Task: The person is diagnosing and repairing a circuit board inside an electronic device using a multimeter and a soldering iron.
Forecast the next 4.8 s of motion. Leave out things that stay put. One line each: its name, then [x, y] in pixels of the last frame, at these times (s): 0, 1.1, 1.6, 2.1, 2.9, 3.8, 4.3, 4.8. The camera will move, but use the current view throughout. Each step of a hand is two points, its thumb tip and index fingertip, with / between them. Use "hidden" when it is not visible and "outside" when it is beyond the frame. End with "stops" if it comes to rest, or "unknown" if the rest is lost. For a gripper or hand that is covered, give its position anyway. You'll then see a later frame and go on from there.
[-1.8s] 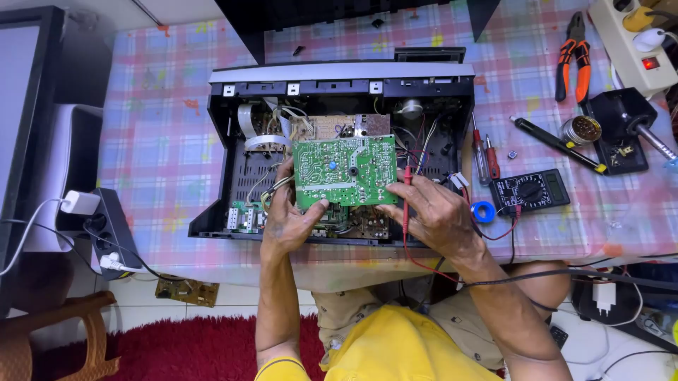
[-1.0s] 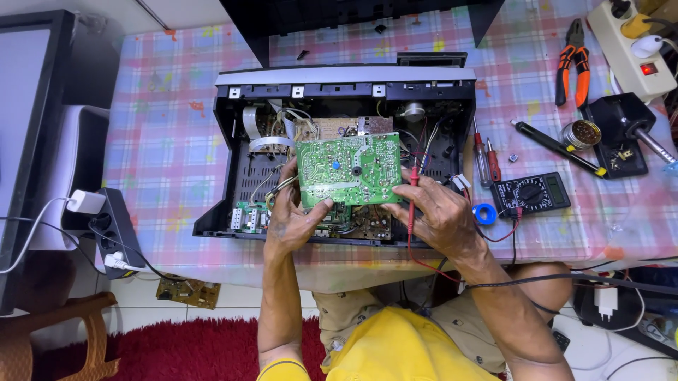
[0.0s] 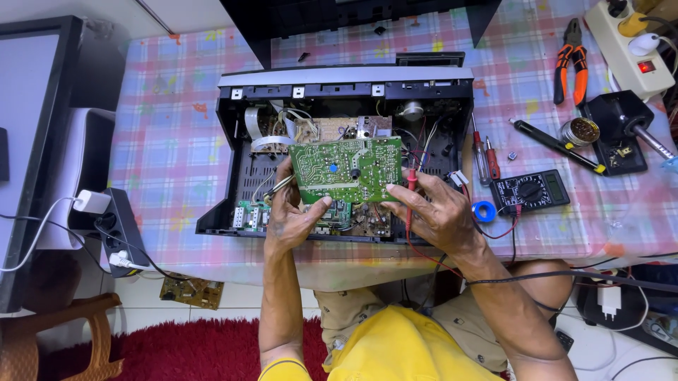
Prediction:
green circuit board: [346, 171] [348, 171] [346, 176] [345, 177] [345, 178] [351, 179] [352, 180] [335, 180]
red multimeter probe: [410, 199] [408, 198] [406, 199] [403, 202] [402, 198] [397, 194] [397, 196] [403, 204]
left hand: [330, 197]/[302, 152] [329, 199]/[307, 154] [324, 200]/[299, 150] [319, 199]/[300, 154] [318, 198]/[298, 152] [321, 200]/[301, 153] [323, 199]/[307, 153] [305, 179]/[305, 147]
right hand: [389, 201]/[387, 190] [388, 204]/[389, 186] [384, 209]/[387, 191] [383, 213]/[386, 194] [381, 210]/[385, 189] [381, 209]/[378, 177] [378, 216]/[376, 183] [394, 208]/[374, 189]

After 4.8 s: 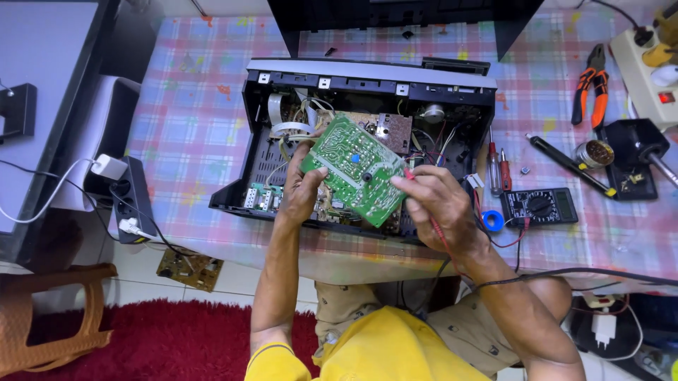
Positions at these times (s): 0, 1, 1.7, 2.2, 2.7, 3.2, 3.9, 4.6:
green circuit board: [357, 169] [358, 187] stops
red multimeter probe: [422, 199] [392, 173] [392, 171] [394, 170] [396, 186] [401, 189] [399, 180] [395, 184]
right hand: [412, 202]/[395, 182] [368, 180]/[365, 176] [370, 178]/[366, 175] [373, 178]/[368, 175] [370, 187]/[365, 186] [373, 189]/[369, 187] [373, 181]/[369, 183] [368, 185]/[363, 186]

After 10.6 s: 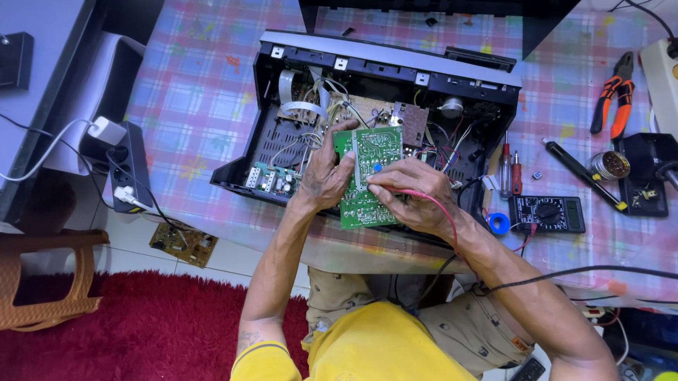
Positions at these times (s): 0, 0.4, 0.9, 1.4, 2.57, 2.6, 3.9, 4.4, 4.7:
red multimeter probe: [404, 192] [405, 193] [406, 191] [405, 187] [412, 187] [412, 188] [432, 183] [425, 194] [439, 182]
right hand: [374, 185]/[366, 182] [374, 185]/[366, 182] [375, 183]/[369, 182] [379, 180]/[374, 182] [381, 179]/[376, 177] [381, 179]/[377, 177] [403, 173]/[397, 170] [395, 181]/[391, 178] [412, 167]/[406, 163]

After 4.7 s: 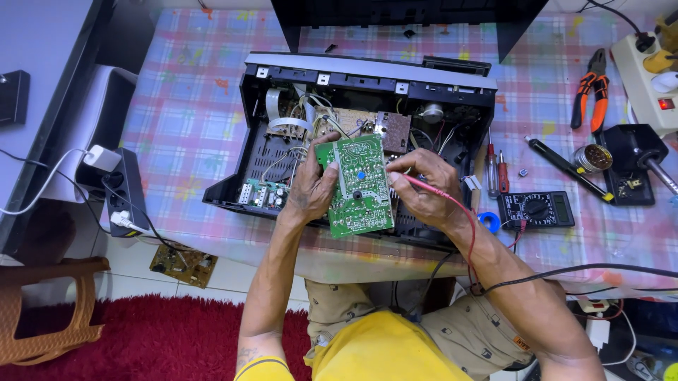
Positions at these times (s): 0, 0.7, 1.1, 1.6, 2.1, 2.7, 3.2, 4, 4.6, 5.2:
red multimeter probe: [420, 184] [413, 183] [410, 183] [413, 180] [414, 183] [406, 205] [398, 205] [415, 165] stops
right hand: [393, 171]/[386, 168] [387, 171]/[380, 165] [386, 174]/[377, 172] [388, 173]/[380, 169] [389, 173]/[382, 174] [382, 185]/[380, 183] [375, 185]/[374, 181] [388, 169]/[383, 159] [387, 166]/[382, 166] [389, 165]/[382, 165]

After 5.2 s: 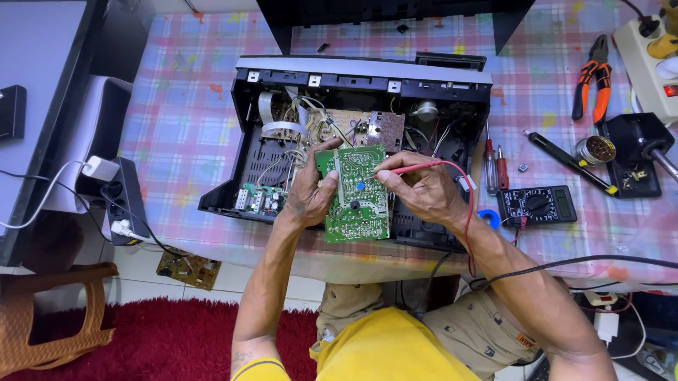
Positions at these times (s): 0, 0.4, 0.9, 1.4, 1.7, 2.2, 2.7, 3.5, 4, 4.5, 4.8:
red multimeter probe: [409, 168] [411, 166] [413, 172] [403, 181] [402, 187] [407, 196] [407, 198] [404, 197] [402, 202] stops
right hand: [381, 168]/[374, 169] [383, 170]/[376, 169] [385, 171]/[380, 172] [376, 176]/[368, 175] [376, 181]/[370, 180] [380, 188]/[375, 187] [379, 190]/[376, 186] [374, 188]/[371, 185] [372, 189]/[369, 186] [371, 189]/[368, 185] [377, 191]/[373, 190]

